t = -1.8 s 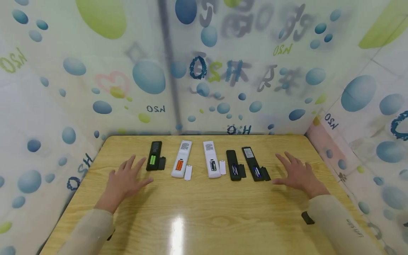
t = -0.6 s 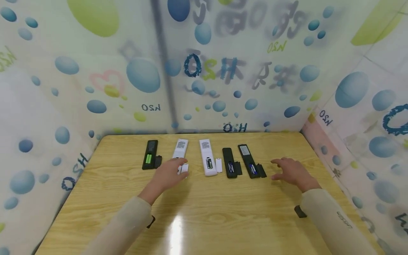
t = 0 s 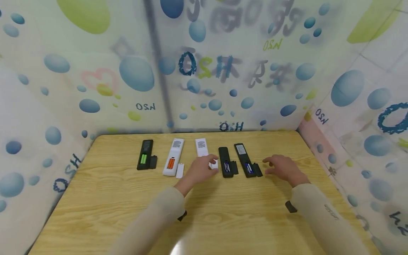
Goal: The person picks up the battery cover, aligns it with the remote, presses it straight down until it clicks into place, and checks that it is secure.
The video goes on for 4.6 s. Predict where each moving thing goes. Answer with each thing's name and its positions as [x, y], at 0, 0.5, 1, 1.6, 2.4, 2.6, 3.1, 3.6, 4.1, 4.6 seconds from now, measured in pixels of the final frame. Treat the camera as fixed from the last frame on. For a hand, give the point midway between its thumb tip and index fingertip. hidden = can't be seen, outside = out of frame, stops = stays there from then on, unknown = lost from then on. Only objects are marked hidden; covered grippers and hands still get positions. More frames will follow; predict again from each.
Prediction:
black remote with white label: [245, 160] [245, 160] [245, 159] [244, 159] [253, 159] [256, 160] [257, 163] [257, 164] [248, 150] [221, 148]
black battery cover: [258, 170] [258, 170] [258, 170] [262, 172] [268, 174] [269, 174] [270, 175] [270, 176] [266, 173] [248, 172]
left hand: [215, 164] [237, 166] [243, 168] [246, 167] [250, 167] [251, 167] [251, 162] [251, 164] [241, 153] [216, 153]
right hand: [261, 167] [255, 167] [253, 167] [259, 169] [264, 170] [266, 170] [267, 171] [267, 170] [262, 168] [243, 168]

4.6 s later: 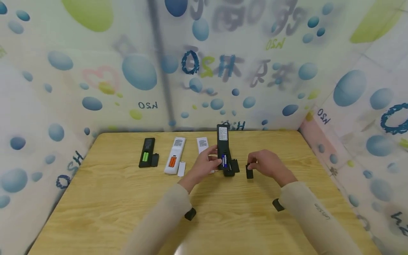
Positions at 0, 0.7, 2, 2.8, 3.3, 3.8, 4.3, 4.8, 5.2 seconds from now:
black remote with white label: [223, 147] [207, 159] [207, 170] stops
black battery cover: [249, 171] [233, 176] [228, 181] [218, 181] [211, 183] stops
left hand: [218, 152] [202, 163] [203, 166] stops
right hand: [245, 167] [228, 172] [224, 179] [214, 177] [207, 177] stops

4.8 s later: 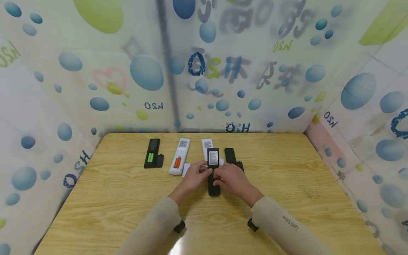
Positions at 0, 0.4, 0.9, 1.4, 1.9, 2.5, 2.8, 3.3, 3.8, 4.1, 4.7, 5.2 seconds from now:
right hand: [212, 182] [212, 181] [215, 175] stops

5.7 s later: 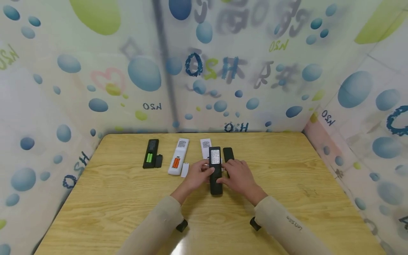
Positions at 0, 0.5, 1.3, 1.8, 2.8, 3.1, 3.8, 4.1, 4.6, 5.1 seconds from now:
black remote with white label: [215, 171] [228, 170] [253, 167] [262, 170] [261, 173] [260, 173] [257, 178] stops
black battery cover: [216, 186] [226, 185] hidden hidden hidden hidden hidden hidden hidden hidden
left hand: [211, 167] [222, 165] [246, 162] [257, 165] [254, 171] [252, 170] [241, 162] [229, 158] stops
right hand: [216, 175] [227, 172] [263, 169] [271, 169] [267, 170] [265, 170] [256, 168] [249, 169] [240, 166] [237, 165]

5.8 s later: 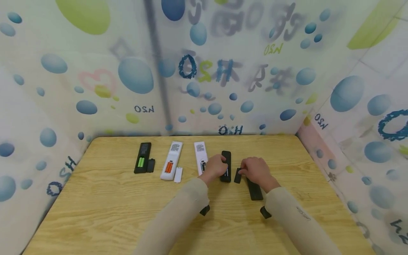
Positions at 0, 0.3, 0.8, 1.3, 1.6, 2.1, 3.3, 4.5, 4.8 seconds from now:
plain black remote: [226, 166] [227, 166] [229, 165] [232, 165] [231, 167] [233, 169] [217, 165] [203, 175] [203, 177]
black battery cover: [238, 176] [241, 177] [243, 178] [245, 179] [245, 180] [245, 180] [234, 179] [217, 183] [216, 184]
left hand: [222, 162] [224, 164] [227, 165] [227, 165] [226, 160] [228, 162] [212, 157] [201, 165] [202, 166]
right hand: [238, 172] [240, 173] [239, 172] [241, 173] [241, 174] [242, 175] [231, 174] [214, 179] [213, 180]

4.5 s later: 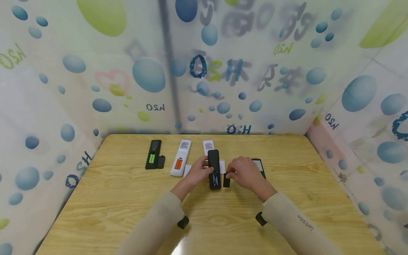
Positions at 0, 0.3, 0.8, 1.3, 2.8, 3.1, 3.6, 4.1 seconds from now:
black battery cover: [226, 180] [225, 181] [220, 181] [216, 181] stops
right hand: [223, 176] [222, 177] [217, 178] [213, 177] [215, 179] [216, 177] stops

